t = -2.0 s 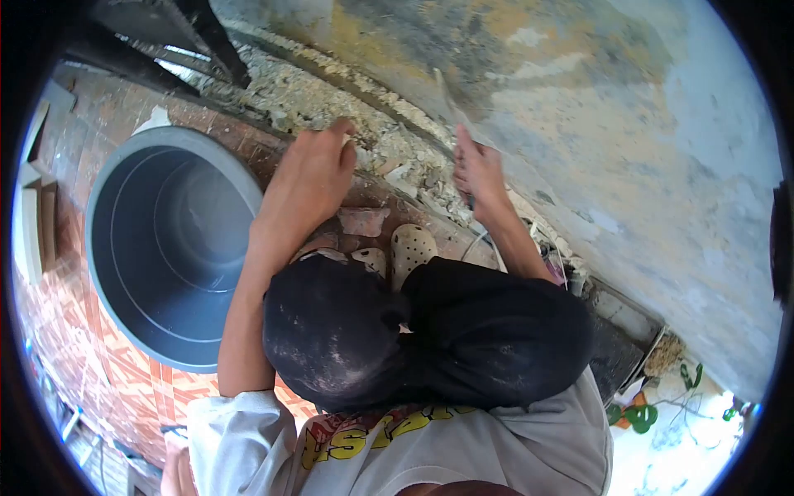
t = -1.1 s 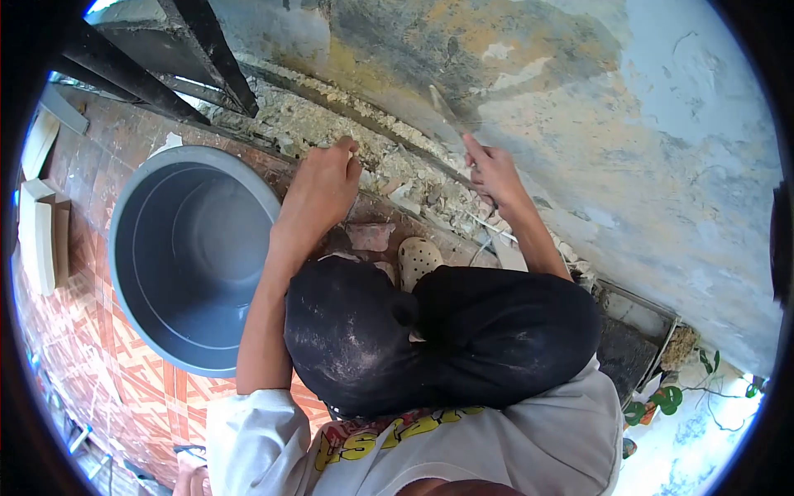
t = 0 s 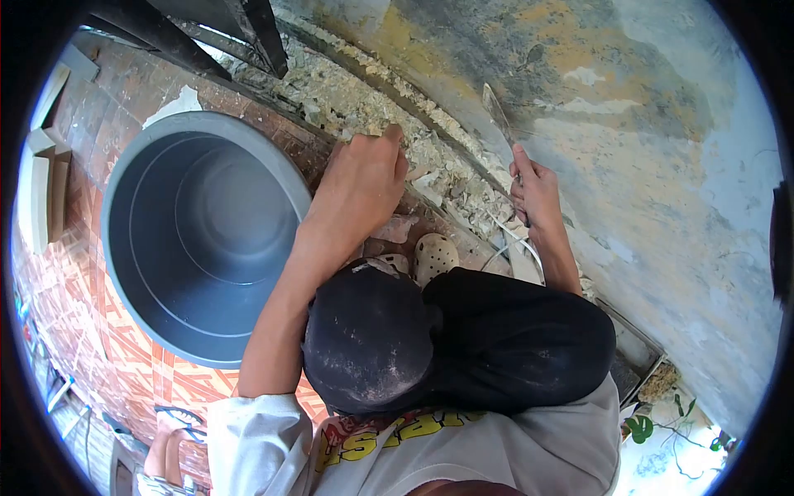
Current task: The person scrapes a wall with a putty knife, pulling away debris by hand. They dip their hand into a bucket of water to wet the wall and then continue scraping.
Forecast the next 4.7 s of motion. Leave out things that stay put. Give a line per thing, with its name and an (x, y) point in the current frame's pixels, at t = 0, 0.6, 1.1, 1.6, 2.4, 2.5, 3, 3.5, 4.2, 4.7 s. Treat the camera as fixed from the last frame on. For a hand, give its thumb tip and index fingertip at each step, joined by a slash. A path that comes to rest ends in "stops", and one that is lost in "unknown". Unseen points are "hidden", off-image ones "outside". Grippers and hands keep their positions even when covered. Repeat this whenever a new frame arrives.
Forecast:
metal putty knife with black handle: (507, 135) (485, 140) (483, 139) (481, 137) (461, 132) (454, 130) (461, 148) (487, 159) (470, 166) (457, 194)
left hand: (397, 154)/(396, 138) (404, 152)/(405, 138) (404, 152)/(405, 136) (398, 151)/(400, 137) (405, 153)/(405, 137) (405, 152)/(405, 139) (401, 152)/(406, 137) (401, 108)/(412, 101) (409, 87)/(456, 108) (354, 90)/(388, 88)
right hand: (514, 143)/(513, 173) (487, 130)/(485, 155) (483, 134)/(483, 158) (477, 126)/(481, 149) (456, 116)/(458, 130) (451, 101)/(455, 116) (461, 186)/(466, 174) (493, 199)/(509, 177) (480, 209)/(495, 186) (455, 217)/(457, 208)

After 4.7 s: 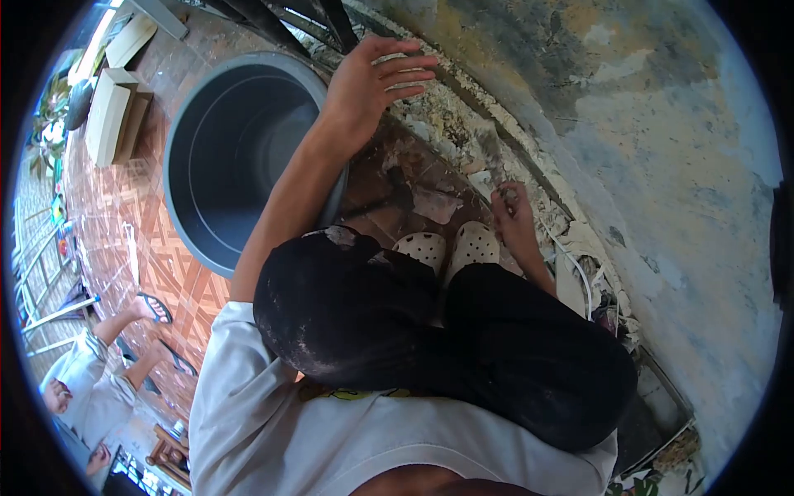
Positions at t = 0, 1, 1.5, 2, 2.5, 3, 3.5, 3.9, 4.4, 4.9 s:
metal putty knife with black handle: (499, 174) (530, 151) (531, 155) (518, 173) (529, 164) (511, 174) (504, 174) (476, 174) (478, 158) (488, 153)
left hand: (385, 40)/(420, 46) (405, 55)/(427, 58) (406, 55)/(427, 58) (406, 54)/(429, 59) (408, 55)/(428, 59) (409, 57)/(430, 60) (295, 18)/(336, 28) (301, 145)/(296, 162) (390, 66)/(377, 93) (458, 91)/(446, 76)
right hand: (493, 195)/(498, 189) (536, 164)/(541, 158) (538, 177)/(543, 171) (525, 188)/(536, 180) (532, 178)/(538, 173) (526, 195)/(533, 173) (516, 195)/(526, 174) (488, 194)/(494, 174) (490, 184)/(502, 158) (494, 180)/(511, 158)

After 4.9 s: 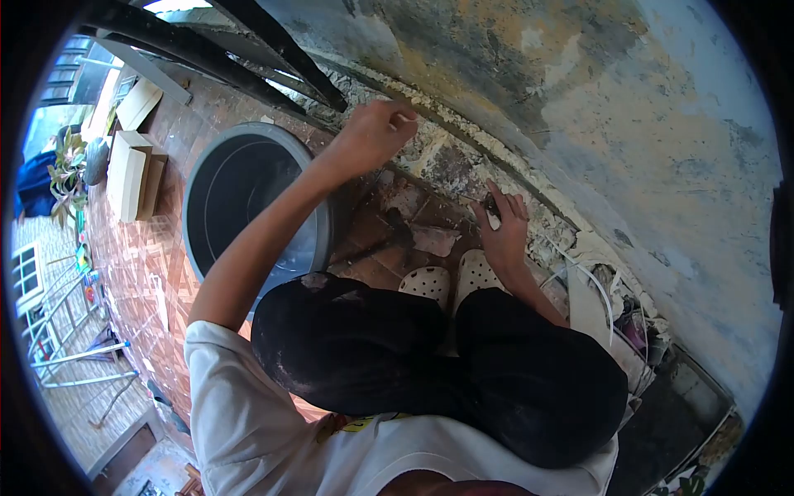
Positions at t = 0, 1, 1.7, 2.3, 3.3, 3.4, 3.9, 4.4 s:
metal putty knife with black handle: (466, 182) (475, 191) (481, 196) (478, 202) (479, 194) (476, 198) (479, 195) (490, 192)
left hand: (418, 132)/(410, 119) (446, 147)/(430, 153) (471, 140)/(456, 143) (470, 161)/(446, 164) (473, 146)/(454, 143) (471, 158)/(454, 151) (476, 154)/(457, 156) (474, 153)/(460, 157)
right hand: (477, 207)/(490, 183) (479, 222)/(495, 205) (488, 225)/(500, 207) (486, 230)/(496, 212) (482, 224)/(498, 206) (480, 225)/(497, 205) (484, 223)/(498, 207) (486, 221)/(501, 209)

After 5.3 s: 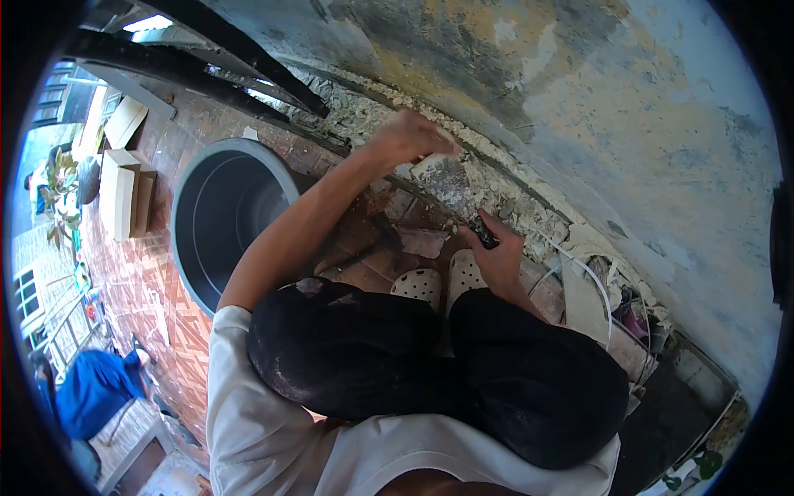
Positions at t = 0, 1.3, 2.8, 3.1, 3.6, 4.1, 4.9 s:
metal putty knife with black handle: (460, 201) (461, 216) (479, 174) (473, 164) (466, 131) (440, 126) (461, 140)
left hand: (457, 146)/(436, 152) (258, 186)/(257, 205) (383, 177)/(382, 171) (386, 173)/(385, 164) (376, 170)/(382, 161) (377, 175)/(376, 165) (373, 177)/(374, 160)
right hand: (465, 230)/(482, 210) (463, 240)/(475, 226) (497, 200)/(499, 179) (484, 170)/(490, 157) (446, 127)/(452, 134) (427, 117)/(431, 124) (445, 124)/(458, 142)

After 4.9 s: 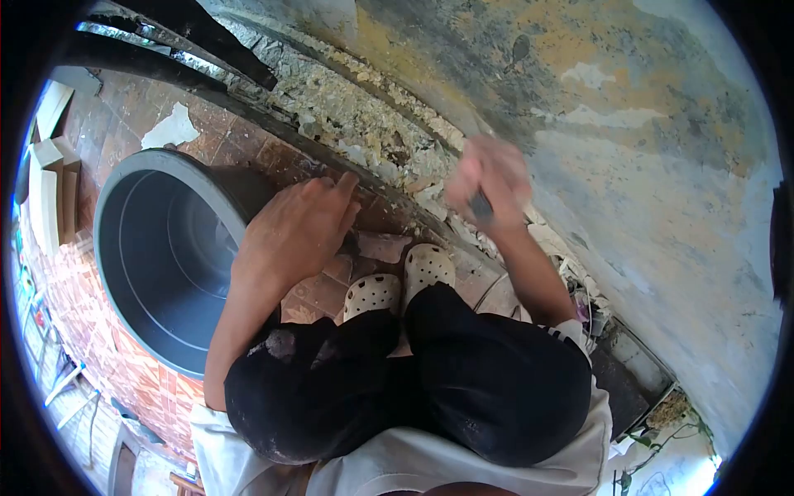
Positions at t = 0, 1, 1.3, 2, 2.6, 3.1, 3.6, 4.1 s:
metal putty knife with black handle: (478, 184) (460, 178) (459, 174) (429, 237) (439, 155) (499, 165) (480, 168) (485, 173)
left hand: (350, 209)/(348, 179) (348, 212)/(342, 186) (348, 212)/(341, 187) (390, 250)/(410, 228) (369, 224)/(375, 188) (352, 235)/(354, 197) stops
right hand: (461, 159)/(473, 183) (438, 146)/(448, 158) (421, 171)/(441, 164) (414, 247)/(437, 226) (450, 180)/(462, 190) (497, 190)/(510, 192) (470, 186)/(467, 191) (477, 188)/(478, 195)

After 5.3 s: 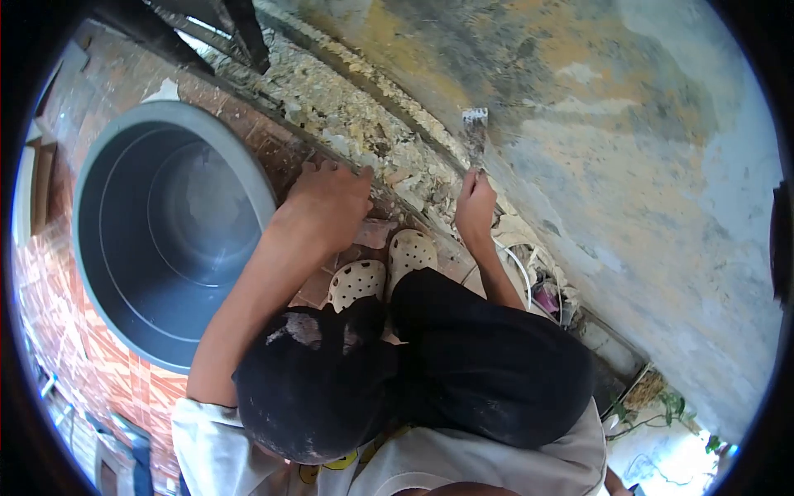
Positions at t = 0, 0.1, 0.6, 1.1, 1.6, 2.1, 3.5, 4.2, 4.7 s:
metal putty knife with black handle: (475, 153) (475, 150) (463, 140) (470, 142) (457, 132) (449, 128) (437, 133) (448, 122) (446, 128)
right hand: (465, 165)/(464, 176) (471, 165)/(468, 172) (462, 155)/(460, 164) (466, 156)/(463, 166) (458, 145)/(453, 158) (451, 143)/(447, 154) (432, 147)/(430, 158) (446, 135)/(445, 151) (446, 142)/(445, 156)

